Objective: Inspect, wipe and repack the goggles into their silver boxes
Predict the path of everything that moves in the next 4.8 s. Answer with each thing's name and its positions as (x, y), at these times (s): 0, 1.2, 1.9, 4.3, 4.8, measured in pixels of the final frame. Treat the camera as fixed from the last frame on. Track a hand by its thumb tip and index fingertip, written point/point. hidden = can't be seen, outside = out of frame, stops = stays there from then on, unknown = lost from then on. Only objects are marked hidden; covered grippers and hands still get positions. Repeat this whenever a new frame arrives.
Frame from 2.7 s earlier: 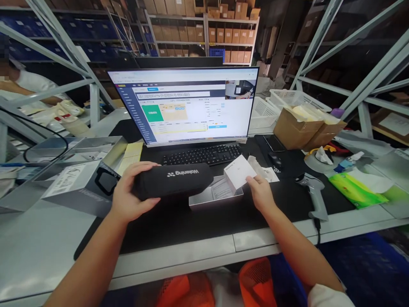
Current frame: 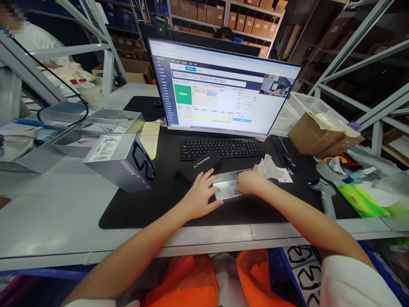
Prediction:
silver box tray: (231, 185) (240, 187) stops
white folded instruction leaflet: (228, 186) (210, 185) (200, 166) (224, 185) (224, 184)
left hand: (221, 203)/(220, 194) (204, 180)/(208, 180) (194, 168)/(191, 167) (217, 192)/(221, 183) (218, 192)/(222, 180)
right hand: (226, 175)/(230, 176) (219, 192)/(219, 171) (271, 157)/(268, 155) (240, 199)/(244, 193) (236, 198)/(237, 194)

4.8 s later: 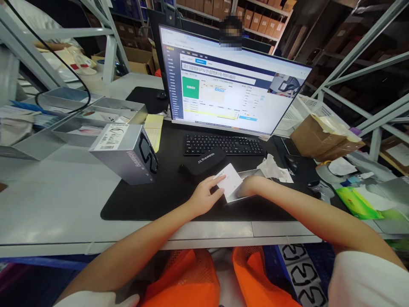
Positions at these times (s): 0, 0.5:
right hand: (238, 196)/(238, 192) (248, 190)/(246, 191)

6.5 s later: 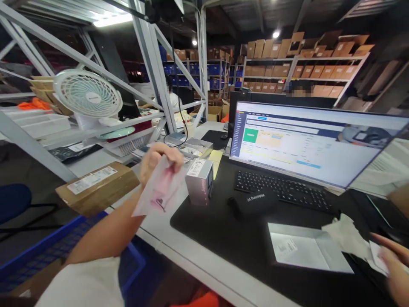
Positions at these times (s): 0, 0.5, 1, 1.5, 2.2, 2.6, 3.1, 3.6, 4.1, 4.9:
silver box tray: (307, 249) (307, 249) (307, 249) (307, 249) (311, 246) (309, 246) (315, 249) (290, 221) (290, 201) (287, 204)
black zippered goggles case: (257, 203) (260, 204) (262, 205) (263, 205) (258, 202) (259, 201) (274, 187) (253, 194) (266, 225) (272, 237)
white folded instruction leaflet: hidden (290, 222) (311, 231) (311, 232) (289, 204) stops
translucent pouch with pink item: (160, 188) outside outside (341, 242) (299, 213) stops
left hand: (158, 150)/(174, 163) (295, 180)/(317, 211) (327, 213)/(309, 220) (278, 209)/(280, 210) (285, 258)/(284, 248) (253, 214)/(250, 192) (253, 184)/(268, 194) (238, 191)/(248, 194) (248, 208)/(254, 212) (253, 233)/(257, 223)

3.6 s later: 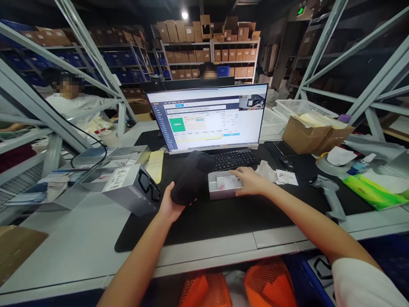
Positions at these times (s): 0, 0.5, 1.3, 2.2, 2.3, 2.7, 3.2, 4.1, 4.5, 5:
silver box tray: (226, 184) (219, 170) stops
black zippered goggles case: (192, 178) (209, 197) (214, 203) (235, 201) (235, 201) (236, 210) (230, 205) (222, 208) (221, 211) (219, 211)
goggles in white protective bag: hidden hidden hidden hidden hidden hidden (239, 200) (218, 207) (217, 209) (215, 212)
left hand: (175, 182)/(189, 180) (191, 192)/(199, 192) (199, 209)/(203, 199) (229, 212)/(234, 190) (230, 208)/(235, 190) (235, 199)/(237, 203) (209, 192)/(220, 189) (220, 216)/(219, 196) (221, 220)/(217, 194) (221, 223)/(215, 193)
right hand: (237, 194)/(229, 171) (229, 176)/(226, 160) (220, 218)/(216, 189) (250, 201)/(253, 206) (247, 197)/(254, 206) (230, 200)/(237, 205) (246, 199)/(254, 209) (225, 205)/(224, 199) (225, 203)/(225, 203) (218, 203)/(218, 201)

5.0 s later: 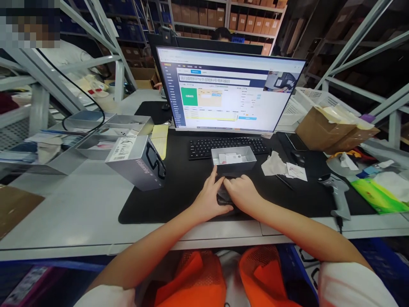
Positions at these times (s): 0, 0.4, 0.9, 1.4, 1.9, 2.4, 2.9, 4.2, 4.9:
black zippered goggles case: (229, 196) (229, 195) (228, 191) (232, 190) (238, 194) (238, 164) (243, 152) (243, 148) (243, 148)
goggles in white protective bag: (224, 196) (223, 192) (227, 187) (232, 175) (303, 152) (291, 150) (286, 150) (245, 170) (255, 156)
left hand: (230, 208)/(226, 178) (231, 207)/(223, 177) (229, 198)/(224, 178) (229, 197)/(223, 176) (229, 213)/(230, 192) (225, 180)/(217, 176) (231, 159)/(229, 142) (250, 171)/(247, 159) (243, 164)/(241, 154)
right hand: (228, 188)/(228, 186) (229, 186)/(230, 186) (236, 182)/(240, 186) (240, 169)/(241, 172) (307, 148)/(302, 148) (293, 148)/(294, 155) (292, 148)/(291, 153) (259, 163)/(256, 162) (277, 153)/(273, 159)

